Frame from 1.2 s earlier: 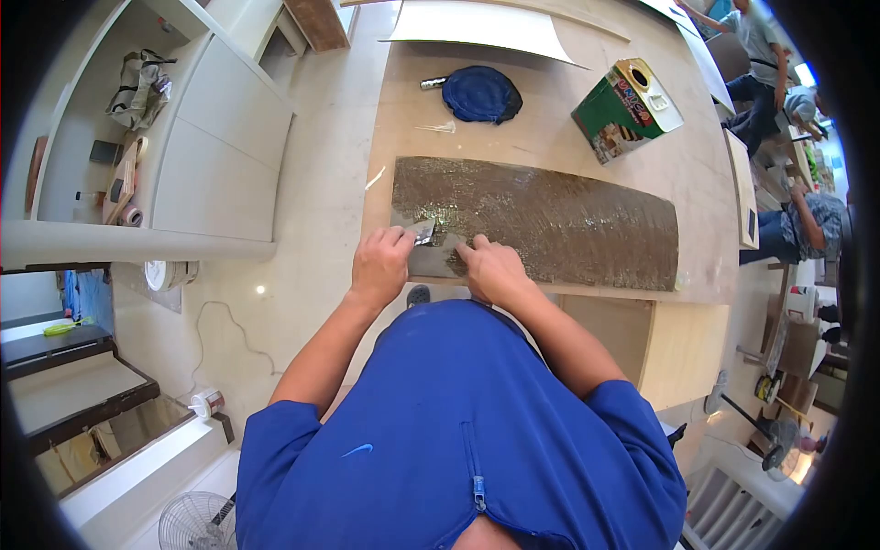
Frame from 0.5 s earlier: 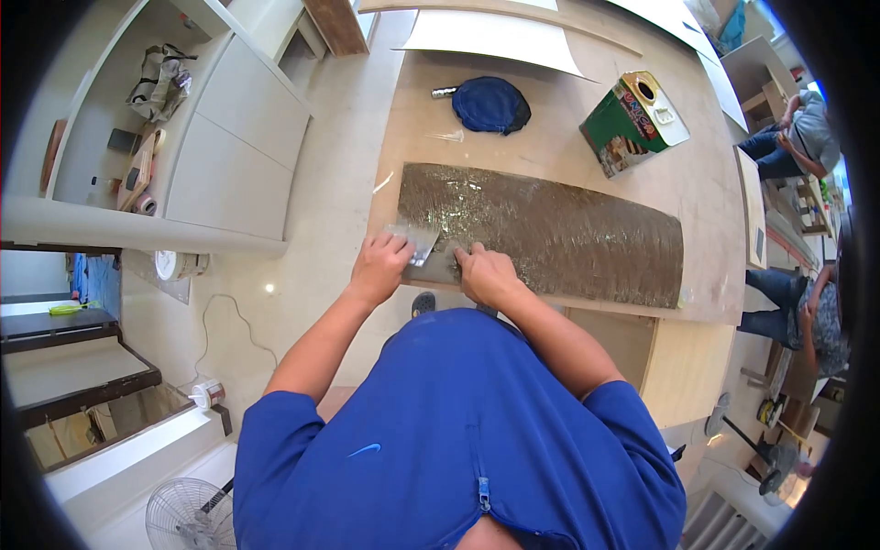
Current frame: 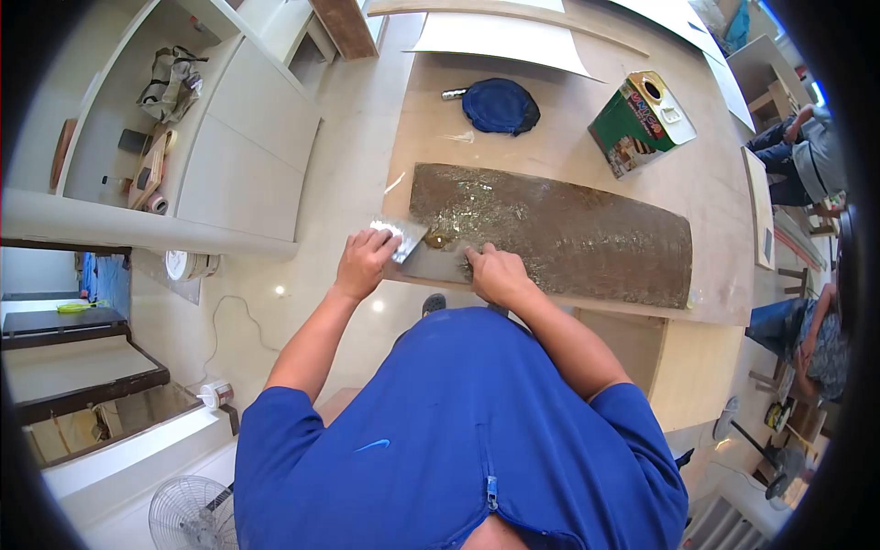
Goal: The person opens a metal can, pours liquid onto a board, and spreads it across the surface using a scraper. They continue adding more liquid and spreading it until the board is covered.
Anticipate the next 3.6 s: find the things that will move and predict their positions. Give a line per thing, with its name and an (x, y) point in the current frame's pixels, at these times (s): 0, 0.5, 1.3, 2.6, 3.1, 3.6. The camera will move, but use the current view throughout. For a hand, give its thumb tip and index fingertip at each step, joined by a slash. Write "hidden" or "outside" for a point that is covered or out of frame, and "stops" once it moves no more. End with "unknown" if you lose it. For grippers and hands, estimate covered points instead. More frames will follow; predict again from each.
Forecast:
metal scraper: (401, 238) (399, 233) (423, 232) (419, 236) (420, 240) (435, 263)
left hand: (385, 253)/(399, 239) (384, 251)/(397, 237) (397, 235)/(415, 228) (397, 247)/(410, 238) (401, 252)/(412, 245) (419, 277)/(423, 263)

